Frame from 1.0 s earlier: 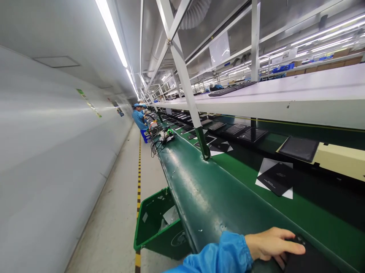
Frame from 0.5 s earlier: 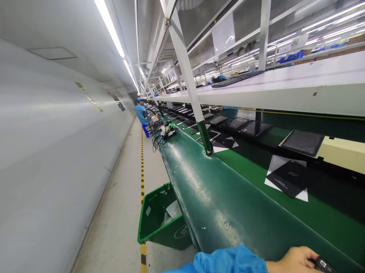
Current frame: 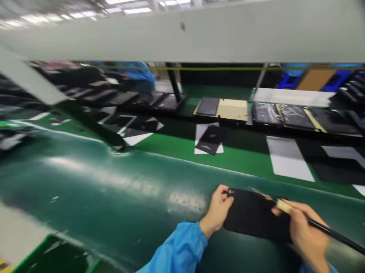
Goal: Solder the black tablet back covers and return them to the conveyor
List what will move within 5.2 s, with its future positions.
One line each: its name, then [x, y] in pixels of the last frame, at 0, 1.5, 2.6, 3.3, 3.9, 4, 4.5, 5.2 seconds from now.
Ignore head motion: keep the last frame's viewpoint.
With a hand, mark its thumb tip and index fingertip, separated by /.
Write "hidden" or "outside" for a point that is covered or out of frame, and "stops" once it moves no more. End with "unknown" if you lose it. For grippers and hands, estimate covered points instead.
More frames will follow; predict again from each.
soldering iron: [291, 209] [271, 211] [268, 209] [269, 220] [259, 228] [260, 228] [321, 216] outside
black tablet back cover: [258, 215] [257, 215] [257, 215] [260, 212] [261, 212] [262, 212] [263, 210] [317, 168]
left hand: [238, 199]/[231, 193] [241, 199]/[234, 194] [242, 199]/[234, 194] [241, 199]/[234, 194] [241, 200]/[234, 195] [241, 200]/[234, 195] [243, 197]/[234, 193] [293, 154]/[287, 155]
right hand: [289, 211]/[283, 206] [266, 209]/[261, 208] [262, 207]/[258, 207] [267, 216]/[262, 212] [259, 225]/[256, 222] [258, 225]/[256, 222] [329, 217]/[322, 213] outside

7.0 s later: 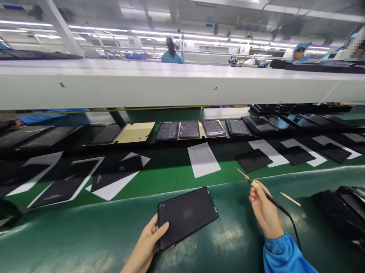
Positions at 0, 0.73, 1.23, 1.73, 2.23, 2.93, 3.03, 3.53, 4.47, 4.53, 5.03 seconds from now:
soldering iron: [259, 188] [246, 210] [220, 223] [217, 221] [215, 220] [214, 214] [213, 213] [215, 214] [220, 225] [219, 225] [217, 227]
black tablet back cover: [187, 216] [215, 221] [219, 223] [218, 224] [216, 224] [214, 225] [214, 225] [214, 225] [212, 220] stops
left hand: [171, 222]/[167, 210] [193, 215]/[191, 211] [196, 219]/[191, 216] [196, 218]/[191, 216] [194, 218]/[189, 217] [194, 218]/[189, 218] [194, 218]/[189, 218] [195, 219]/[190, 218] stops
right hand: [256, 187]/[254, 183] [246, 207]/[241, 204] [219, 225]/[214, 222] [215, 225]/[209, 222] [213, 223]/[208, 220] [211, 216]/[207, 215] [210, 215]/[207, 215] [212, 215]/[209, 215] [218, 223]/[216, 221] [218, 223]/[215, 221] [216, 225]/[213, 223]

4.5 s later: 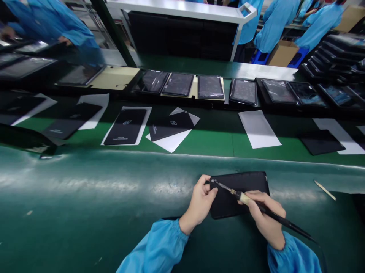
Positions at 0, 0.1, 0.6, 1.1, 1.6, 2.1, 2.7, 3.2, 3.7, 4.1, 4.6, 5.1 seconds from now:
soldering iron: [250, 202] [250, 203] [247, 204] [270, 197] [338, 179] [340, 184] [330, 181] [326, 181] [310, 175] [296, 174] [283, 185] [248, 200]
black tablet back cover: [240, 194] [240, 194] [240, 194] [239, 192] [265, 151] [299, 139] stops
black tablet back cover: [171, 126] [171, 126] [171, 126] [171, 126] [171, 126] [199, 123] [203, 122] [206, 147] [217, 193] [249, 195] [245, 195] [236, 194]
left hand: [222, 188]/[214, 183] [222, 187]/[214, 183] [222, 188]/[215, 183] [222, 186]/[214, 182] [245, 142]/[239, 144] [205, 136]/[200, 114] [205, 136]/[201, 113] [197, 143]/[198, 133] [194, 177]/[195, 176] [220, 184]/[216, 182] [222, 190]/[214, 177] [217, 187]/[212, 182]
right hand: [248, 200]/[246, 198] [248, 200]/[245, 198] [245, 201]/[243, 199] [268, 193]/[266, 192] [346, 179]/[337, 176] [348, 182]/[339, 181] [337, 180]/[328, 180] [332, 178]/[322, 178] [313, 176]/[305, 171] [301, 172]/[288, 167] [288, 183]/[276, 180] [244, 201]/[242, 199]

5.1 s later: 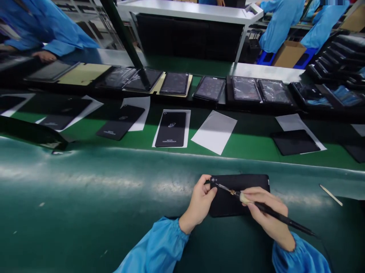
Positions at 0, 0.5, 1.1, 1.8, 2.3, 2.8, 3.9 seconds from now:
soldering iron: [251, 201] [247, 198] [247, 195] [247, 194] [245, 194] [248, 204] [316, 181]
black tablet back cover: [240, 195] [240, 195] [238, 196] [238, 198] [238, 198] [239, 195] [248, 170]
left hand: [220, 188]/[215, 182] [220, 187]/[215, 182] [219, 187]/[214, 183] [220, 188]/[214, 183] [221, 188]/[215, 183] [221, 187]/[215, 182] [230, 164]/[223, 160]
right hand: [247, 202]/[244, 201] [244, 202]/[241, 199] [244, 197]/[240, 195] [244, 194]/[240, 194] [242, 194]/[238, 194] [246, 202]/[244, 199] [324, 180]/[315, 177]

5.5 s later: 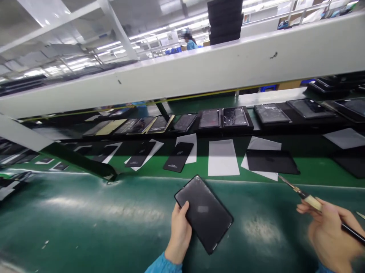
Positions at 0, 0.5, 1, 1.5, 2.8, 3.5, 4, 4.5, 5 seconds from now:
soldering iron: hidden [303, 203] [283, 212] [252, 227] [248, 216] [247, 217] [255, 224] [251, 228] [251, 230]
black tablet back cover: [204, 213] [246, 246] [246, 222] [240, 219] [239, 220] [240, 221] [241, 219] stops
left hand: [194, 201]/[190, 197] [222, 217]/[223, 215] [228, 211]/[226, 208] [226, 212]/[222, 208] stops

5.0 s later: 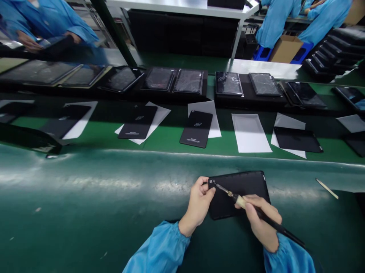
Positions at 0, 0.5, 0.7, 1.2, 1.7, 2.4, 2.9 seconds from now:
soldering iron: [246, 206] [321, 178] [330, 181] [331, 181] [320, 180] [287, 173] [259, 195]
black tablet back cover: [238, 194] [250, 156] [261, 135] [270, 134] stops
black tablet back cover: [196, 129] [196, 129] [196, 129] [202, 123] [188, 172] [228, 202] [235, 192]
left hand: [220, 187]/[213, 183] [231, 150]/[225, 149] [237, 129]/[232, 125] [220, 130]/[205, 116] [176, 157]/[177, 158] [219, 184]/[216, 180] [217, 185]/[212, 181]
right hand: [249, 202]/[246, 201] [326, 175]/[318, 174] [337, 179]/[328, 178] [338, 180]/[330, 181] [327, 179]/[318, 178] [286, 173]/[284, 167] [258, 194]/[254, 187]

